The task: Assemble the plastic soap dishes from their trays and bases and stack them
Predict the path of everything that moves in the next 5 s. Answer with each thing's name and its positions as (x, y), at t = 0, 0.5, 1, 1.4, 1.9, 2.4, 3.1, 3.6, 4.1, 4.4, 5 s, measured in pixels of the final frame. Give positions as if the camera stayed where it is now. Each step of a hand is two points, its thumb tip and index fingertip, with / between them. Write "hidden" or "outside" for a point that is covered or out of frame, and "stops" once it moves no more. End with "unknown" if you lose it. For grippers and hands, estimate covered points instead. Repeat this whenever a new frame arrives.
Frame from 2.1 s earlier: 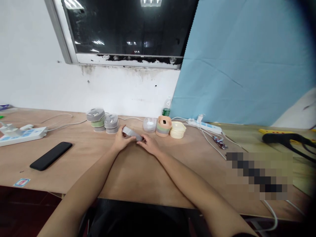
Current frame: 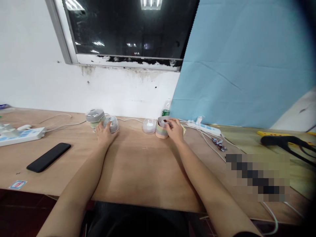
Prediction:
grey soap dish base: (112, 123) (119, 125) (138, 140) (135, 145) (136, 146) (137, 145) (137, 145) (135, 138) (133, 133) (127, 130) (129, 130)
clear soap dish lid: (112, 120) (118, 122) (138, 136) (140, 142) (146, 135) (147, 123) (151, 123) stops
cream soap dish tray: hidden hidden hidden hidden hidden hidden hidden hidden (137, 139) (161, 110) (179, 125)
left hand: (117, 131)/(110, 122) (121, 132)/(116, 123) (132, 139)/(132, 134) (136, 149)/(135, 135) (136, 145)/(135, 137) (136, 146)/(135, 138) (136, 156)/(136, 138) (136, 143)/(133, 132) (126, 131)/(131, 131) (120, 128)/(126, 127) (122, 130)/(128, 129)
right hand: (167, 124)/(166, 121) (168, 124)/(166, 124) (146, 140)/(144, 138) (146, 144)/(146, 136) (150, 133)/(150, 129) (150, 125)/(147, 122) (143, 136)/(140, 133) (146, 137)/(144, 131) (147, 137)/(147, 137) (170, 119)/(172, 120) (186, 126)/(186, 125)

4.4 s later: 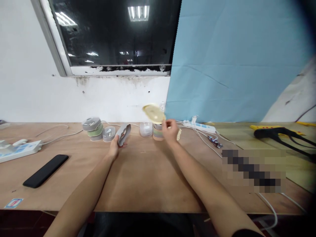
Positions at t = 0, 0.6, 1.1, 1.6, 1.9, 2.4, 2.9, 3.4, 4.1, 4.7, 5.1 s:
grey soap dish base: (124, 136) (125, 136) (130, 134) (138, 117) (164, 113) (159, 120) stops
cream soap dish tray: (154, 114) (173, 126) stops
grey soap dish base: (109, 134) (109, 134) (109, 134) (109, 134) (110, 133) (121, 141) (131, 146) (130, 143) (126, 146) (132, 145) (132, 141)
clear soap dish lid: (109, 130) (109, 130) (109, 130) (109, 130) (109, 130) (121, 138) (131, 142) (130, 139) (143, 141) (143, 123) (144, 127)
left hand: (117, 134)/(123, 132) (119, 136)/(125, 134) (120, 135)/(133, 133) (125, 136)/(129, 133) (121, 138)/(114, 131) (126, 140)/(122, 135) (133, 151)/(131, 140) (133, 148)/(129, 137) (142, 151)/(137, 134) (137, 151)/(130, 139) (135, 146)/(129, 137)
right hand: (165, 121)/(166, 122) (181, 127)/(181, 125) (149, 128)/(150, 126) (148, 126)/(144, 125) (168, 119)/(164, 117) (164, 122)/(161, 119) (144, 137)/(142, 135) (141, 148)/(138, 143) (138, 153)/(135, 149) (147, 128)/(142, 125) (145, 132)/(140, 128)

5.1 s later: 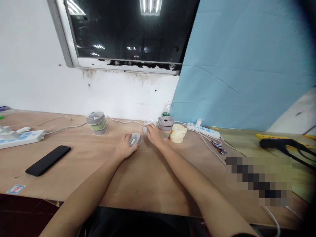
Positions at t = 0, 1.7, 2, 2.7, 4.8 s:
grey soap dish base: (135, 140) (130, 137) (130, 138) (129, 139) (144, 137)
cream soap dish tray: hidden (144, 139) (136, 145) (139, 137) (181, 127)
left hand: (138, 144)/(132, 134) (124, 131)/(131, 134) unknown
right hand: (148, 131)/(144, 127) (152, 135)/(150, 135) (145, 139)/(144, 139) (149, 137)/(147, 137) (142, 152)/(140, 150)

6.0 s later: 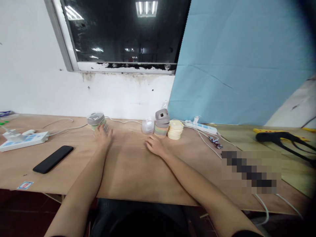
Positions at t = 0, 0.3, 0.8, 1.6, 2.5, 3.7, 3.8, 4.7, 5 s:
grey soap dish base: (96, 119) (97, 119) (99, 119) (144, 136) hidden (133, 136) (133, 136) (138, 140) (139, 142)
clear soap dish lid: (95, 116) (96, 116) (99, 116) (142, 133) hidden (130, 131) (131, 131) (136, 137) (137, 139)
cream soap dish tray: hidden hidden hidden hidden (141, 138) (175, 127) stops
left hand: (111, 130)/(104, 125) (105, 122)/(90, 118) (103, 122)/(91, 117) (138, 136)/(136, 134) unknown
right hand: (147, 144)/(144, 143) (141, 148)/(139, 143) (141, 149)/(140, 143) (149, 140)/(152, 132) (154, 138)/(154, 136) unknown

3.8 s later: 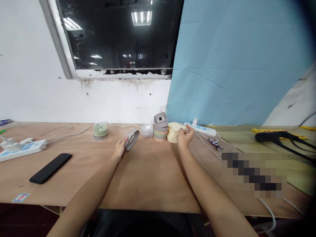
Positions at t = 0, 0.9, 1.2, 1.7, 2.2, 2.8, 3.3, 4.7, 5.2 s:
grey soap dish base: (132, 140) (137, 144) (138, 146) (140, 144) (138, 145) (150, 137) (165, 110) (160, 147) (160, 146)
clear soap dish lid: (130, 135) (135, 140) (136, 142) (138, 140) (136, 140) (126, 135) (130, 140) (147, 128) (147, 126)
right hand: (181, 129)/(186, 126) (168, 134)/(171, 128) (147, 146)/(144, 140) (150, 143)/(149, 144) (148, 145)/(147, 140) (155, 140)/(156, 133) (171, 119)/(174, 112) (168, 145)/(165, 143) (168, 145)/(166, 140)

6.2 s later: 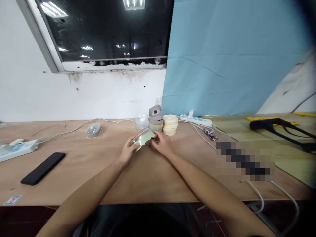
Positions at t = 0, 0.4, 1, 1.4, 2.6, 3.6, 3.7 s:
green soap dish base with clear lid: (144, 138) (140, 140) (140, 140) (143, 142) (133, 134) (135, 136) (134, 136)
cream soap dish tray: hidden (141, 146) (141, 145) (146, 147) (156, 137) (176, 112) (170, 115)
left hand: (139, 143)/(138, 136) (132, 138)/(136, 136) (132, 137)/(135, 136) (139, 147)/(142, 138) (132, 138)/(130, 134) (134, 140)/(132, 135) (134, 140)/(133, 134)
right hand: (152, 139)/(152, 131) (151, 138)/(152, 140) (153, 139)/(154, 141) (155, 139)/(155, 140) (167, 136)/(165, 132) (184, 114)/(183, 113) (180, 113)/(179, 113)

